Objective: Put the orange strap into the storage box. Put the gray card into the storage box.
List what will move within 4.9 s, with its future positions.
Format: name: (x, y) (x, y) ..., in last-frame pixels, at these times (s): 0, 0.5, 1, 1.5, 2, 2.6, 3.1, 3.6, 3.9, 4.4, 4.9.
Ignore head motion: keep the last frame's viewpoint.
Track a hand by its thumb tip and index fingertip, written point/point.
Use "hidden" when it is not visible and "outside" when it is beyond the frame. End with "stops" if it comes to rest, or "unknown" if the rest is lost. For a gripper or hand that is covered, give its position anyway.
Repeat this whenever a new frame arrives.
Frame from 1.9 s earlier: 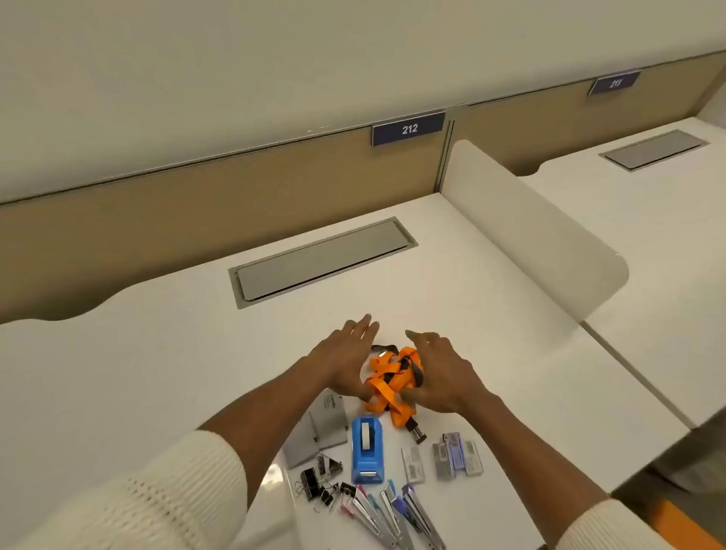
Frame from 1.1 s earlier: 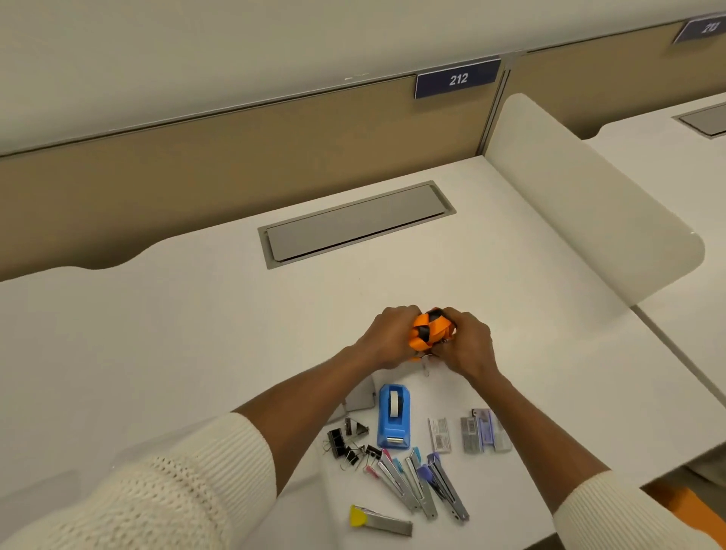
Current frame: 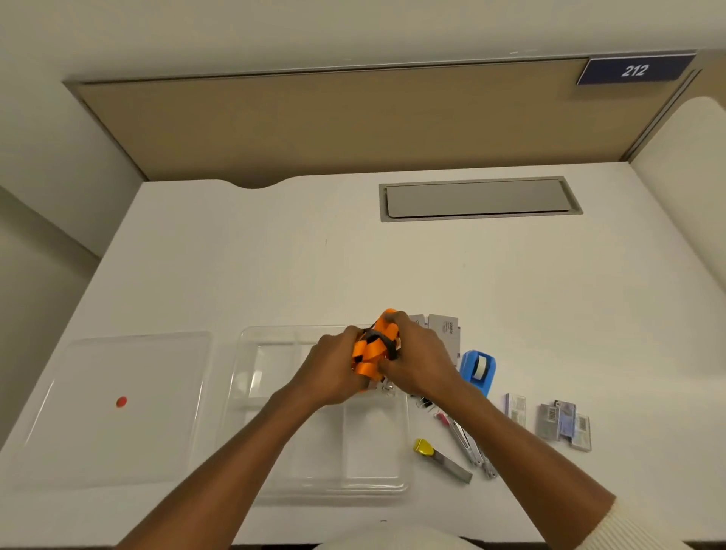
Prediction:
orange strap: (375, 346) (375, 376) (373, 371) (371, 371) (379, 370) (376, 367) (376, 367) (389, 367) (384, 373) (386, 376) (387, 380)
gray cards: (440, 333) (440, 333) (440, 333) (440, 333) (440, 333) (424, 339) (435, 316) (424, 388) (388, 431) (360, 445) (354, 441)
left hand: (376, 378)/(366, 339) (364, 374)/(368, 372) (360, 368)/(361, 341) (363, 371)/(369, 366) (377, 346)/(367, 348) (429, 320)/(407, 311) (429, 303)/(414, 293) (386, 373)/(388, 374) (378, 374)/(383, 377) (378, 371)/(377, 368) (378, 378)/(375, 381)
right hand: (374, 354)/(381, 323) (387, 359)/(383, 356) (375, 397)/(374, 354) (385, 374)/(388, 358) (414, 330)/(407, 325) (409, 329)/(445, 313) (425, 309)/(441, 292) (411, 378)/(428, 350) (372, 421)/(392, 391) (379, 445)/(375, 411) (381, 445)/(372, 433)

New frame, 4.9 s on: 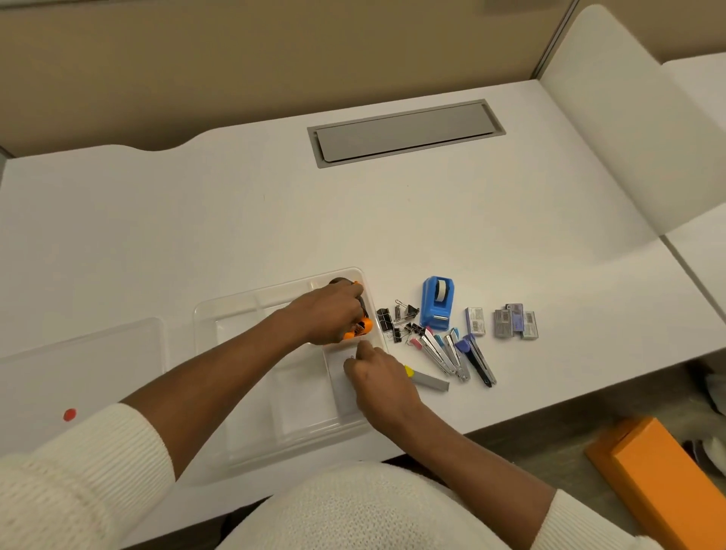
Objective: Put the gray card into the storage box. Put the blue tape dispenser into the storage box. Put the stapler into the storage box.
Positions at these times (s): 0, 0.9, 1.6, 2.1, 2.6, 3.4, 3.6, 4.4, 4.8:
orange strap: (360, 321) (341, 308) stops
gray cards: (340, 383) (358, 377) stops
blue tape dispenser: (437, 302) (448, 306) (455, 287) (373, 299) (292, 321) (289, 332) stops
blue and purple staplers: (471, 356) (464, 350) (460, 346) (454, 342) (463, 331) (304, 387) (297, 385) (311, 392) (311, 392)
left hand: (351, 321)/(348, 325) (439, 335)/(451, 278) (447, 309)/(453, 255) (370, 327)/(365, 263) (298, 344)/(294, 282) (297, 351)/(295, 303) (299, 350)/(293, 307) (297, 349)/(293, 310) (297, 349)/(291, 303)
right hand: (366, 380)/(356, 372) (457, 351)/(475, 329) (449, 352)/(476, 328) (457, 356)/(458, 319) (454, 350)/(457, 322) (289, 412)/(292, 370) (290, 407)/(289, 361) (354, 372)/(360, 353) (412, 387)/(420, 355)

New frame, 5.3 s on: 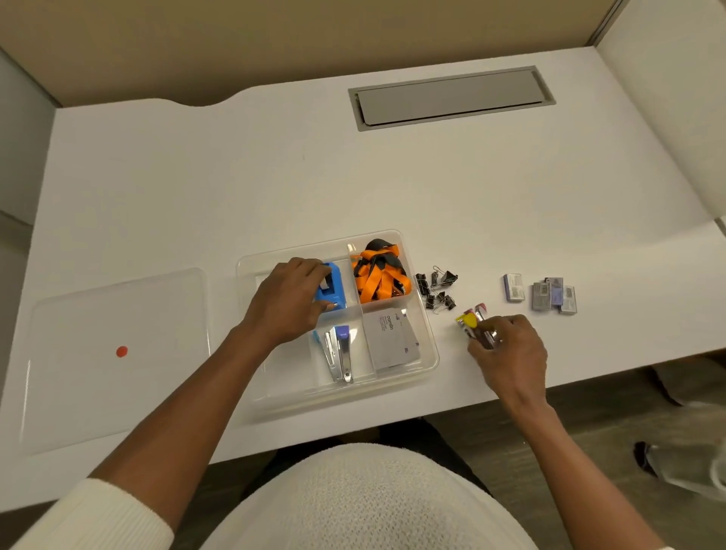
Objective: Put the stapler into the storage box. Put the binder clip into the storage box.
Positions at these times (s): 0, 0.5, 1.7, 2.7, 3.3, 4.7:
pink staplers and yellow-tipped cutters: (476, 325) (341, 337) (337, 342) stops
black binder clips, larger bunch: (436, 280) (436, 280) (436, 280) (446, 278) (438, 251) (286, 369)
black binder clips, smaller bunch: (439, 302) (439, 302) (439, 302) (486, 303) (479, 281) (295, 366)
left hand: (335, 305)/(328, 269) (336, 304)/(328, 266) (428, 273)/(437, 235) (434, 284)/(441, 275) (454, 255)/(453, 248) (284, 370)/(286, 351)
right hand: (471, 340)/(481, 326) (331, 354)/(343, 335) (441, 310)/(460, 292) (477, 303)/(482, 298) (468, 283)/(473, 276) (293, 369)/(286, 354)

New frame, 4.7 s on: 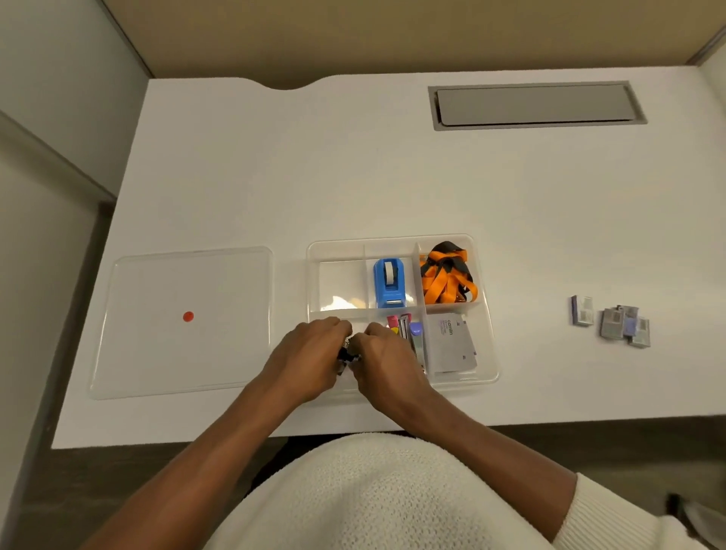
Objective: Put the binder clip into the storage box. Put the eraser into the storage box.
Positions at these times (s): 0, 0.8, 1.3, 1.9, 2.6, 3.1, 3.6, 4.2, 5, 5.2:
small white eraser: (582, 311) (582, 311) hidden hidden (335, 268) (331, 284) (328, 297) stops
gray and purple erasers: (625, 325) (616, 324) (608, 321) (600, 307) (461, 270) (407, 296) (358, 278) (332, 301) (336, 292) (338, 292)
left hand: (344, 358)/(347, 340) (568, 322)/(561, 293) (584, 333)/(591, 293) (605, 318)/(601, 293) (355, 280)/(345, 254) (328, 292)/(336, 277) (313, 274)/(298, 269) (310, 293)/(306, 300) stops
right hand: (353, 359)/(347, 343) (615, 320)/(640, 308) (610, 318)/(649, 305) (603, 305)/(629, 294) (462, 276)/(473, 250) (400, 296)/(411, 276) (346, 284)/(359, 263) (323, 292)/(338, 268) (324, 287)/(334, 267) (330, 292)/(334, 275)

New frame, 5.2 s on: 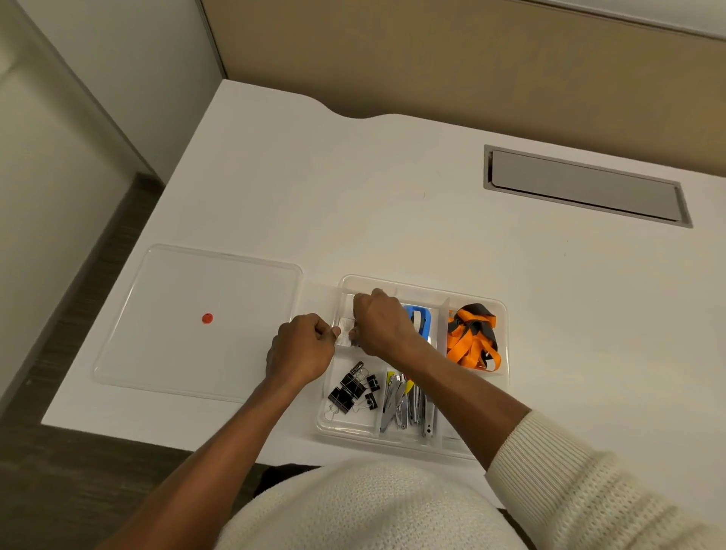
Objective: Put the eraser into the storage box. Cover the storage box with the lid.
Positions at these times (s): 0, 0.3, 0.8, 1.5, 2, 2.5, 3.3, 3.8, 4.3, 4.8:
gray and purple erasers: (361, 330) (365, 332) (371, 335) (370, 336) (378, 337) (367, 337) stops
clear lid with red dot: (208, 319) (208, 319) (208, 319) (208, 319) (208, 319) (208, 319) (208, 319) (208, 319) (213, 320) (362, 318)
left hand: (335, 326)/(329, 335) (336, 325)/(330, 339) (336, 325)/(330, 347) (337, 324)/(324, 355) (347, 324)/(334, 355) (333, 325)/(321, 356) (307, 313)/(295, 336) (177, 309)/(107, 312) (167, 306)/(113, 326) (310, 313)/(269, 308)
right hand: (354, 329)/(362, 312) (366, 329)/(362, 317) (373, 319)/(377, 305) (374, 325)/(363, 302) (387, 326)/(374, 299) (450, 295)/(438, 280) (371, 347)/(375, 324) (240, 358)/(284, 316) (238, 325)/(291, 299) (405, 343)/(454, 310)

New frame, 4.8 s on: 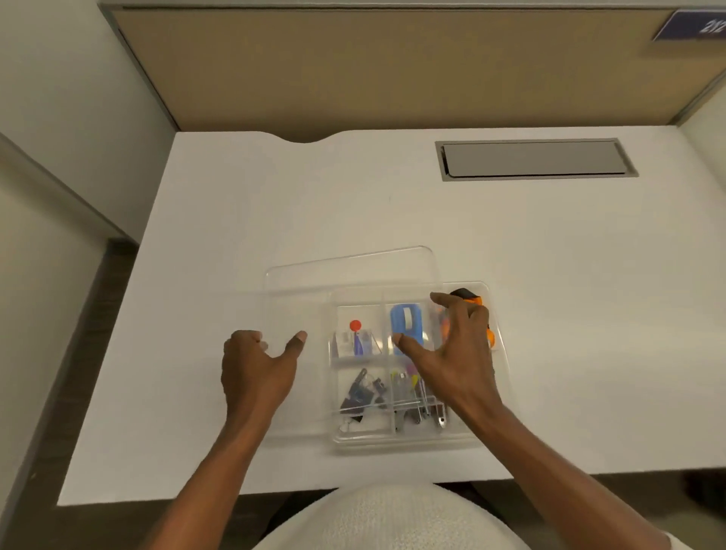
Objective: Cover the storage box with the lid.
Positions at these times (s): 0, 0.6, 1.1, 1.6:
clear lid with red dot: (355, 325) (419, 354) stops
left hand: (303, 331)/(264, 336) (366, 369)/(331, 358) (336, 352)/(326, 362) (352, 347)/(321, 319)
right hand: (398, 337)/(436, 297) (460, 377)/(485, 342) (463, 366)/(488, 322) (461, 369)/(484, 325)

